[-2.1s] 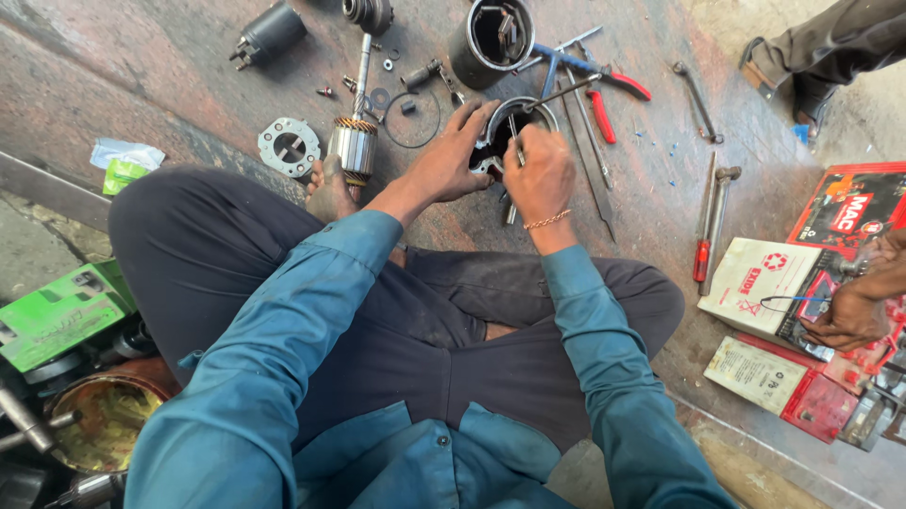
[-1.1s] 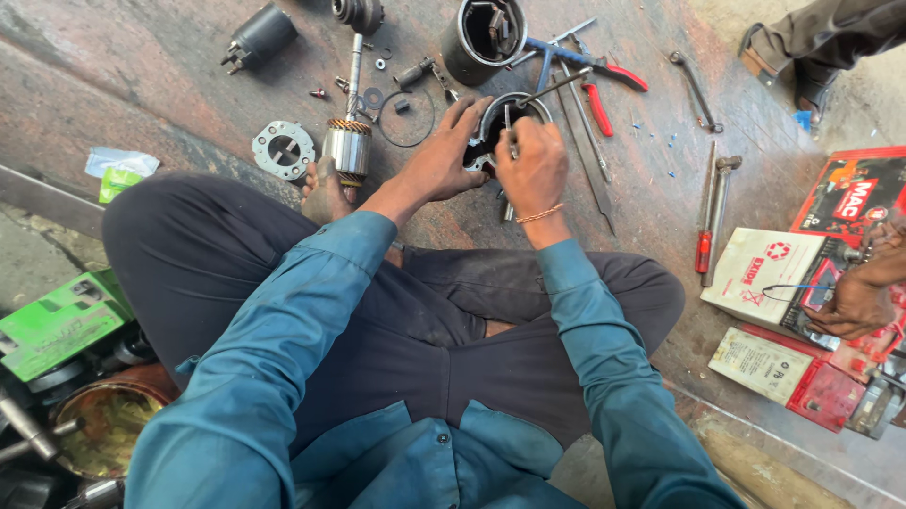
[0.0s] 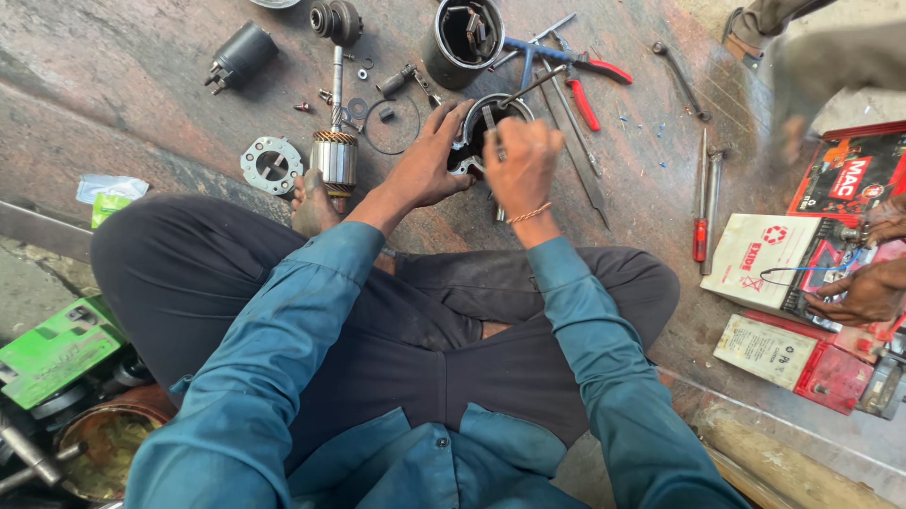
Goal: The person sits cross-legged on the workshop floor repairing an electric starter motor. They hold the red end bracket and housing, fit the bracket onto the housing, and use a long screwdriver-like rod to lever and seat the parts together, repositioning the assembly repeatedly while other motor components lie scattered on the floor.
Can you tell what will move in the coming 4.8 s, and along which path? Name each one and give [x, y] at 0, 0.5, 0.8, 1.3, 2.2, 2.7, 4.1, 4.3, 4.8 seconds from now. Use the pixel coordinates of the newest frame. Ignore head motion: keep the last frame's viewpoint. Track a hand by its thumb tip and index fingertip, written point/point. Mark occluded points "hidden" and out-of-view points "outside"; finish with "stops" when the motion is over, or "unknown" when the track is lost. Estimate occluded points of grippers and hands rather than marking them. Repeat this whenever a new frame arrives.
thin orange scraper blade: [493, 130] [514, 127] [511, 128] [515, 128] [503, 134] [504, 121] [487, 147] stops
left hand: [471, 186]/[469, 98] [471, 188]/[467, 99] [471, 188]/[468, 99] [471, 188]/[469, 100] [464, 186]/[469, 101] [458, 165]/[470, 84] [454, 173]/[476, 92] stops
right hand: [494, 131]/[507, 136] [499, 131]/[513, 137] [498, 134]/[511, 139] [502, 133]/[515, 140] [493, 140]/[505, 142] [497, 120]/[513, 130] [483, 147]/[490, 151] stops

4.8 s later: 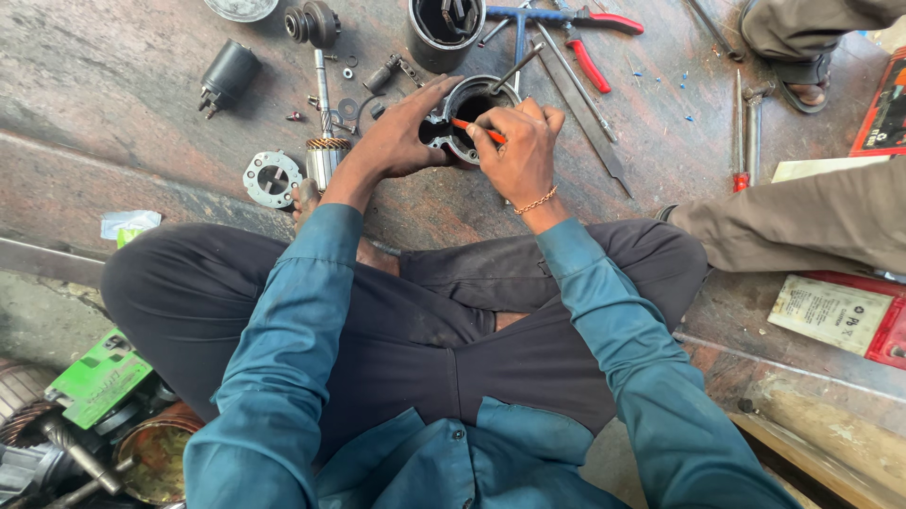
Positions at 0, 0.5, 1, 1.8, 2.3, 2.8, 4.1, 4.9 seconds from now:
starter motor end housing with long stud: [471, 119] [473, 118] [471, 115] [462, 107] [486, 99] [477, 126] [493, 142] [489, 147]
thin orange scraper blade: [477, 130] [477, 128] [476, 127] [471, 124] [485, 121] [554, 101] [536, 127] [525, 132]
left hand: [445, 163]/[456, 74] [450, 162]/[457, 75] [454, 163]/[469, 78] [468, 155]/[481, 61] [550, 158]/[582, 82] [442, 178]/[433, 106] [473, 179]/[480, 79] [471, 199]/[464, 92]
right hand: [470, 128]/[478, 131] [470, 126]/[477, 128] [475, 127]/[482, 128] [474, 126]/[479, 132] [477, 120]/[489, 125] [555, 106]/[559, 112] [532, 127]/[543, 128] [516, 130]/[522, 124]

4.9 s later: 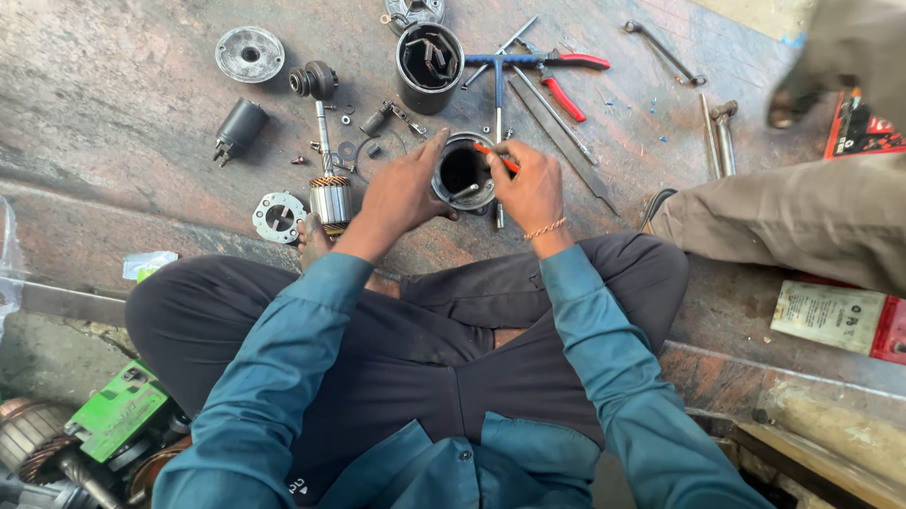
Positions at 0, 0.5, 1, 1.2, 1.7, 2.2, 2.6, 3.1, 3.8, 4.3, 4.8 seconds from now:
thin orange scraper blade: [497, 157] [484, 160] [476, 162] [468, 176] [465, 181] [460, 178] [467, 183] [464, 166] [465, 162] [467, 161] [471, 158]
right hand: [488, 155]/[494, 150] [475, 163]/[481, 159] [467, 168]/[470, 162] [461, 175]/[462, 168] [462, 171]/[465, 167] [465, 177]/[454, 166] [460, 187]/[447, 170] [462, 177]/[453, 161] [462, 169]/[463, 165] [457, 168]/[459, 163] [456, 174]/[458, 166]

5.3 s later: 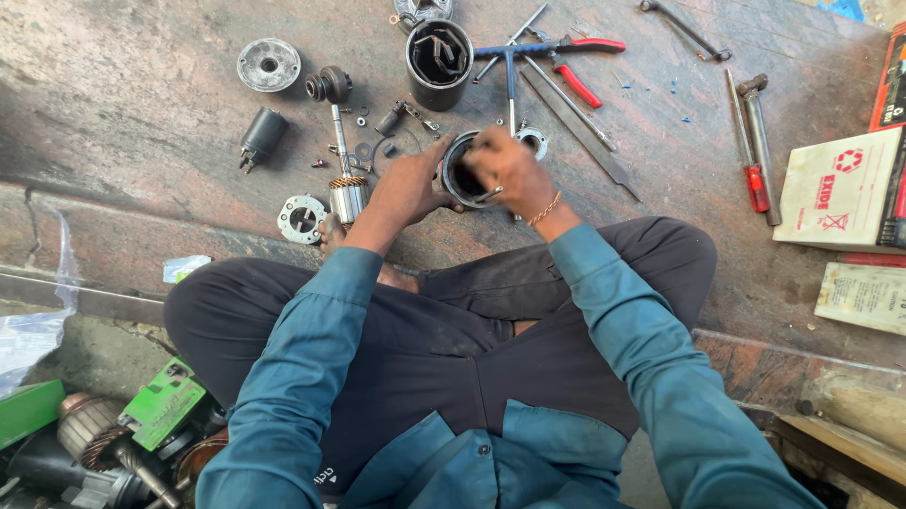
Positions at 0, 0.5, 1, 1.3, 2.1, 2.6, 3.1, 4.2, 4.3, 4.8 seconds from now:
thin orange scraper blade: [478, 153] [479, 156] [477, 160] [478, 155] [482, 143] [466, 169] [468, 160] [465, 164] [465, 177] [466, 155]

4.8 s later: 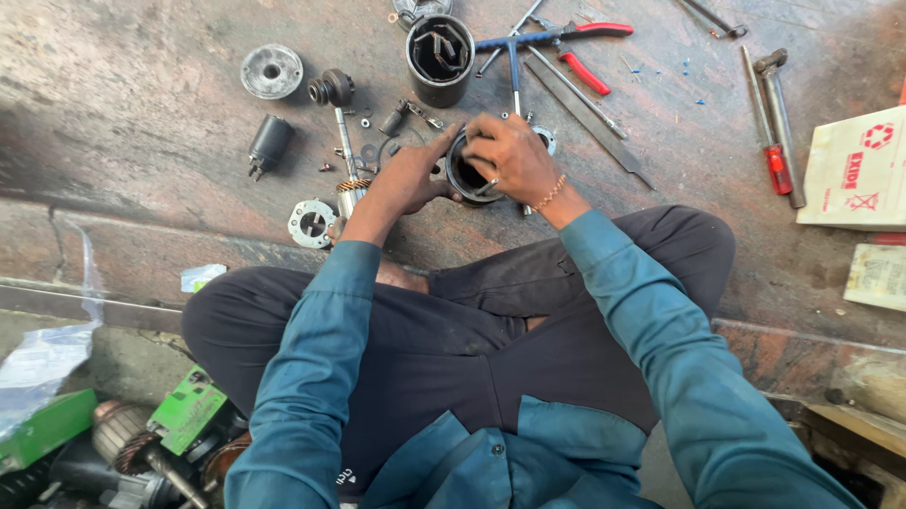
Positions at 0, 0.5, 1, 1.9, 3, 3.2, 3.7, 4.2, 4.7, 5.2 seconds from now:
thin orange scraper blade: [471, 153] [473, 174] [470, 165] [474, 178] [473, 172] [474, 165] [470, 154] [472, 171] [536, 104] [524, 155]
left hand: [458, 200]/[456, 120] [457, 200]/[458, 119] [457, 200]/[458, 120] [457, 202]/[458, 119] [459, 201]/[458, 119] [459, 200]/[456, 120] [459, 200]/[458, 119] [457, 198]/[458, 118] [489, 208]/[444, 121] [473, 173]/[437, 103]
right hand: [473, 169]/[469, 159] [482, 175]/[470, 171] [484, 171]/[473, 165] [486, 175]/[470, 169] [486, 173]/[472, 169] [485, 169]/[472, 163] [479, 164]/[469, 157] [487, 172]/[472, 169] [525, 114]/[528, 104] [529, 156]/[531, 148]

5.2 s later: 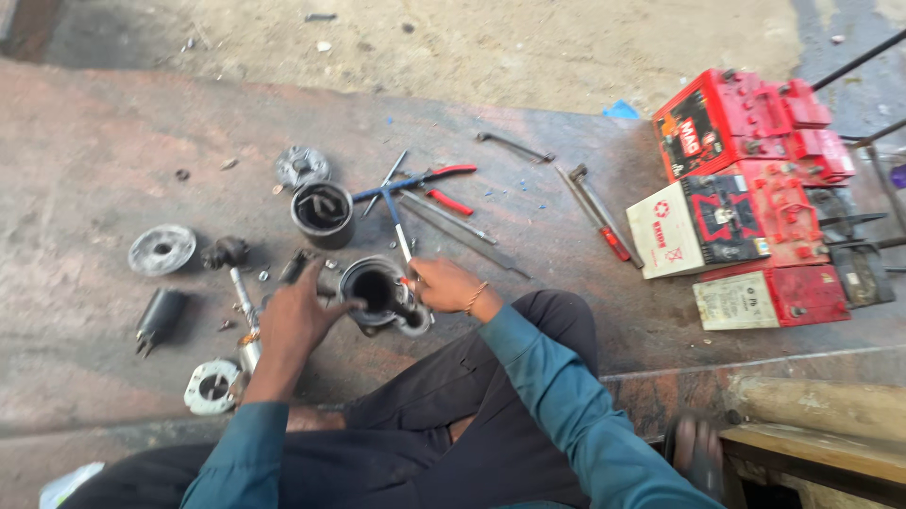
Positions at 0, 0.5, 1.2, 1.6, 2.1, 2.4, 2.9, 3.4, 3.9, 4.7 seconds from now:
thin orange scraper blade: [408, 281] [377, 280] [380, 274] [366, 283] [362, 287] [365, 289] [362, 297] [366, 292] stops
left hand: [365, 307]/[322, 255] [379, 345]/[327, 276] [381, 336]/[337, 277] [382, 337]/[327, 264] [386, 337]/[332, 261] [384, 336]/[330, 262] [380, 336]/[331, 259] [381, 335]/[331, 267] [387, 339]/[333, 260] [386, 338]/[334, 259]
right hand: [412, 281]/[413, 274] [380, 287]/[378, 274] [373, 287]/[382, 278] [370, 288]/[378, 282] [364, 294]/[370, 283] [365, 292]/[370, 281] [359, 298]/[367, 290] [371, 284]/[385, 284] [371, 288]/[382, 283] [367, 288]/[377, 281]

